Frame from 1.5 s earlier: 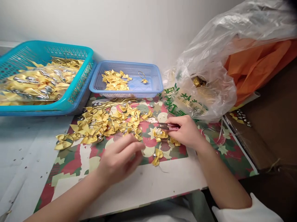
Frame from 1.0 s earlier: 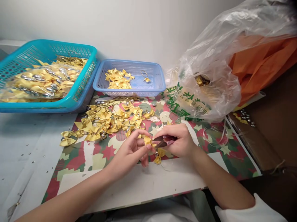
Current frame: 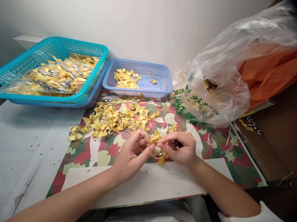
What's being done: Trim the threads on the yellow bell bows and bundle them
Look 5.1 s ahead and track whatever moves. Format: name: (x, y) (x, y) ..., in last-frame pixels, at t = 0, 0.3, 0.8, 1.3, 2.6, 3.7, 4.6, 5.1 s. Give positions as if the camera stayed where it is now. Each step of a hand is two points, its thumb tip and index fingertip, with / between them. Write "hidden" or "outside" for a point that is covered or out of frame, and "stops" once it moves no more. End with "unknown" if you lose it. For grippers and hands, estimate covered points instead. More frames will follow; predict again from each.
thread snips: (175, 144) (167, 152) (159, 136) (159, 136) (179, 119) (177, 126) (165, 141) (164, 141)
yellow bell bow: (155, 139) (152, 133) (150, 131) (149, 131) (140, 125) hidden hidden hidden
yellow bell bow: (173, 128) (173, 128) (173, 128) (173, 128) (172, 130) (158, 142) (154, 142) (154, 142)
left hand: (155, 144)/(148, 146) (150, 138)/(145, 139) (149, 135)/(144, 136) (150, 135)/(145, 137) (141, 132)/(135, 123) (160, 144)/(156, 141) (155, 142)/(154, 144) (155, 141)/(153, 145)
right hand: (159, 144)/(163, 145) (163, 157)/(159, 145) (157, 140)/(158, 135) (158, 139)/(159, 135) (176, 125)/(187, 125) (169, 132)/(174, 137) (162, 148)/(171, 145) (160, 146)/(170, 145)

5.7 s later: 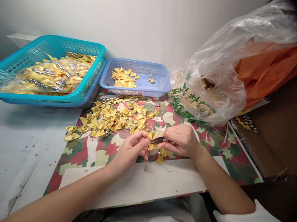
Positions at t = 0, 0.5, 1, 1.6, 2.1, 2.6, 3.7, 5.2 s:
thread snips: (161, 140) (160, 139) (183, 120) (178, 127) (181, 131) (178, 123) (175, 128) (181, 125)
yellow bell bow: (151, 140) (151, 138) (137, 127) (140, 132) (140, 132) (140, 132) hidden hidden
yellow bell bow: (179, 140) (179, 140) (179, 140) (183, 139) (161, 148) (154, 144) (160, 145) (159, 145)
left hand: (153, 139)/(151, 143) (152, 138)/(149, 142) (135, 130)/(136, 132) (144, 153)/(150, 159) (163, 150)/(162, 144) (155, 141)/(156, 151) (154, 149)/(156, 149) (154, 143)/(154, 145)
right hand: (158, 144)/(170, 144) (157, 143)/(169, 144) (174, 124)/(190, 125) (186, 133)/(190, 131) (161, 141)/(176, 141) (172, 128)/(181, 135) (162, 142)/(177, 135) (165, 138)/(177, 137)

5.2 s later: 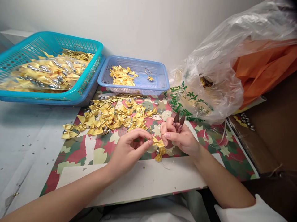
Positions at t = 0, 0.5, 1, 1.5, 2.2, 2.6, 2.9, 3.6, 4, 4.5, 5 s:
thread snips: (179, 122) (175, 121) (162, 136) (162, 136) (174, 123) (175, 123) (172, 132) (161, 138) (159, 137) (161, 133) (190, 113)
yellow bell bow: (158, 142) (157, 137) (147, 138) (147, 138) hidden hidden hidden hidden hidden hidden hidden
yellow bell bow: (160, 154) (160, 154) (160, 154) (156, 151) (156, 143) (150, 138) (149, 136) (150, 140) stops
left hand: (153, 140)/(153, 143) (153, 143)/(151, 146) (151, 169)/(154, 175) (156, 154)/(154, 151) (158, 146)/(160, 140) (155, 142)/(153, 137) (152, 138)/(149, 142) (153, 140)/(151, 146) (153, 141)/(152, 147) (153, 140)/(150, 146) (147, 137)/(146, 146)
right hand: (163, 136)/(175, 135) (163, 134)/(173, 132) (167, 150)/(171, 145) (161, 154)/(168, 145) (159, 138)/(172, 131) (155, 136)/(170, 132) (170, 135)/(168, 137) (158, 142)/(168, 143) (157, 139)/(169, 142) (159, 135)/(170, 139) (190, 116)/(190, 127)

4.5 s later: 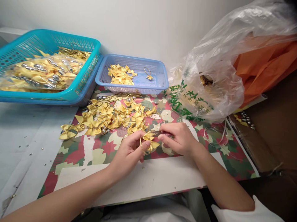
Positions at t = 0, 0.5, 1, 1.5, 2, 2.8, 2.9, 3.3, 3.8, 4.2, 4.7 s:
thread snips: (161, 133) (190, 112) (187, 130) (176, 120) (174, 128) (154, 135) stops
yellow bell bow: (151, 140) (150, 141) (129, 140) (132, 147) hidden hidden hidden hidden hidden hidden hidden
yellow bell bow: hidden (185, 136) (182, 136) (149, 136) (146, 133) stops
left hand: (152, 140)/(149, 146) (146, 137)/(145, 146) (124, 125)/(126, 127) (148, 147)/(149, 135) (149, 135)/(144, 130) (140, 131)/(140, 130) (141, 131)/(140, 128) (142, 131)/(138, 126) (141, 135)/(138, 129) stops
right hand: (159, 135)/(170, 139) (189, 115)/(190, 126) (184, 136)/(188, 135) (151, 135)/(170, 131) (160, 133)/(170, 137) (150, 138)/(154, 138) (150, 137)/(154, 137) (151, 137)/(155, 137) stops

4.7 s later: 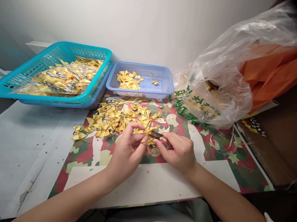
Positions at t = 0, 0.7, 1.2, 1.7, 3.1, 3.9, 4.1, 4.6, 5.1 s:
right hand: (156, 139)/(161, 138) (156, 140)/(160, 141) (156, 140)/(160, 143) (156, 140)/(161, 145) (160, 141)/(164, 142) (159, 142)/(166, 144) (158, 143)/(166, 145) (158, 142)/(166, 146) (158, 142)/(167, 148)

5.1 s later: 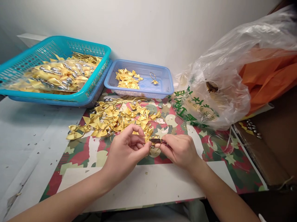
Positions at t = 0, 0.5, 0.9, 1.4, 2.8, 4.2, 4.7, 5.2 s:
thread snips: (158, 141) (169, 134) (162, 138) (161, 139) (179, 127) (176, 122) stops
yellow bell bow: hidden hidden hidden hidden hidden (135, 150) (146, 174) (134, 174)
yellow bell bow: (148, 136) (151, 137) (155, 140) (155, 140) (151, 141) (152, 144) (154, 148) (151, 146)
left hand: (151, 141)/(142, 139) (151, 139)/(144, 135) (154, 143)/(150, 143) (155, 144)/(148, 145) (144, 136)/(148, 138) (133, 153)/(134, 152) (156, 154)/(152, 149) (142, 148)/(139, 155)
right hand: (158, 143)/(166, 149) (165, 137)/(172, 144) (164, 140)/(164, 145) (161, 139)/(164, 148) (165, 129)/(174, 134) (159, 151)/(158, 149) (159, 147)/(159, 148) (160, 136)/(160, 138)

